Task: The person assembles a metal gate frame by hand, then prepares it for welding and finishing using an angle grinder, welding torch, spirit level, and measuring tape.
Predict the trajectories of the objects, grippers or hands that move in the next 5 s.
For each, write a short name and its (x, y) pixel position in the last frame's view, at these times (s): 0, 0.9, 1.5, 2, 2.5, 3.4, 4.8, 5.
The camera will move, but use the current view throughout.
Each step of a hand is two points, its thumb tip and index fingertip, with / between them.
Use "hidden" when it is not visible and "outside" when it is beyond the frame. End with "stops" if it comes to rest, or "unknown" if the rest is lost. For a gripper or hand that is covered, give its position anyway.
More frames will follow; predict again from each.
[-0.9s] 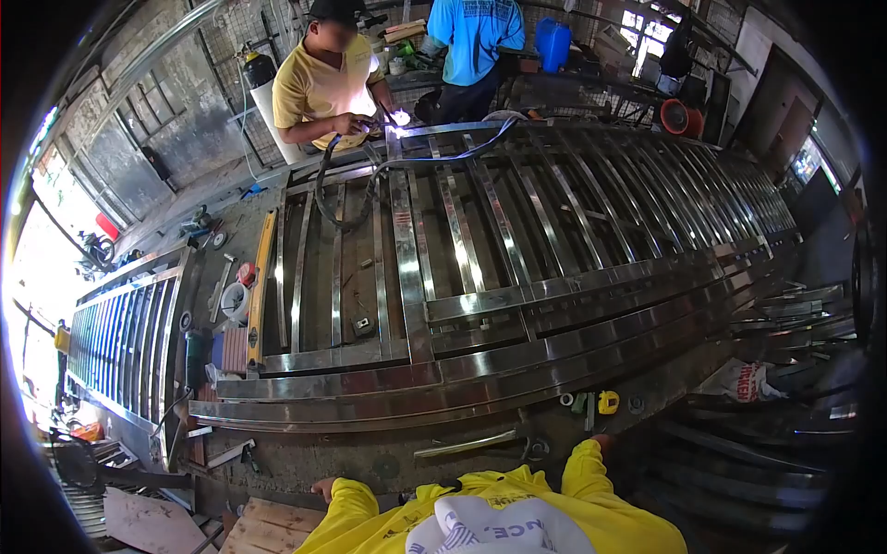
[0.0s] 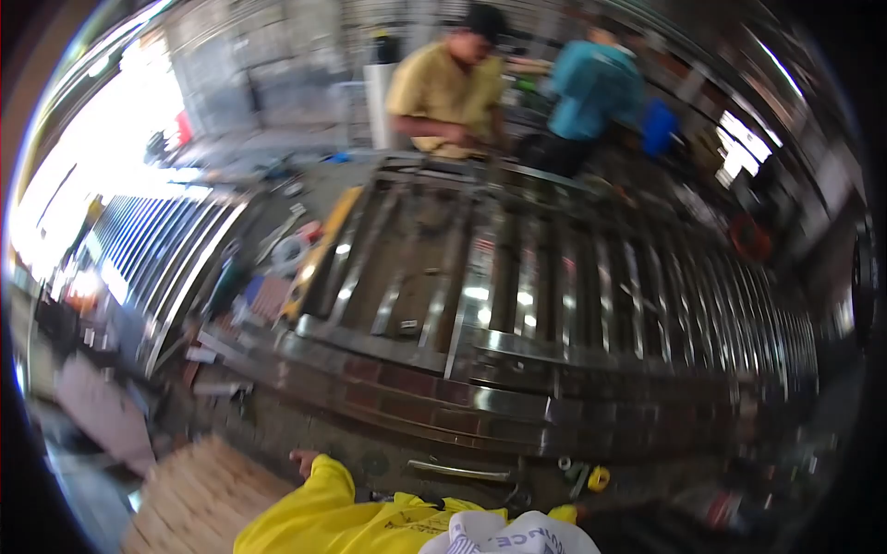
left hand: (292, 451)/(305, 467) (292, 453)/(310, 468) (320, 466)/(309, 465) (320, 468)/(309, 466) (317, 467)/(309, 465) (318, 466)/(309, 464) (291, 459)/(288, 463) (252, 417)/(248, 421)
right hand: (584, 496)/(584, 500) (584, 498)/(585, 501) (576, 512)/(578, 514) stops

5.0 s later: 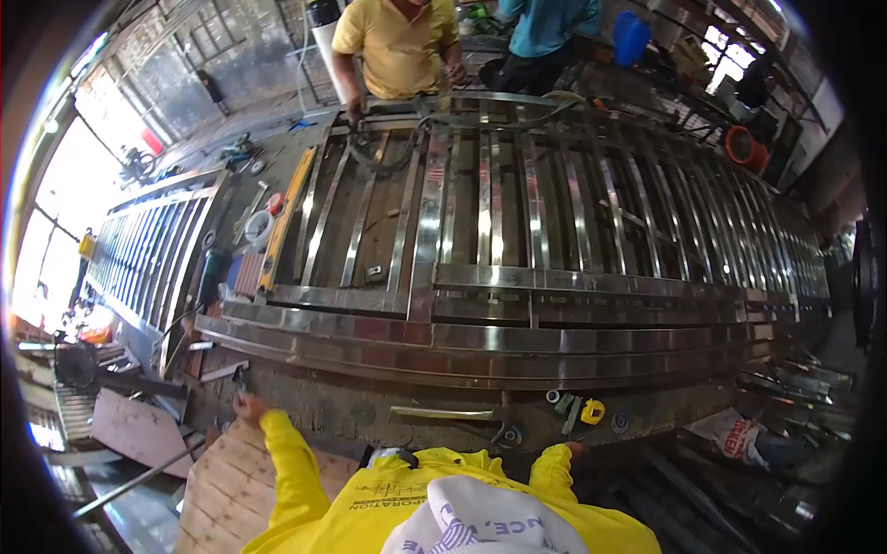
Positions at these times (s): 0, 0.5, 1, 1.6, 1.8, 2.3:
left hand: (242, 390)/(242, 394) (351, 145)/(344, 140) (379, 116)/(367, 114) (358, 185)/(350, 195) (277, 291)/(276, 302) (293, 409)/(293, 421)

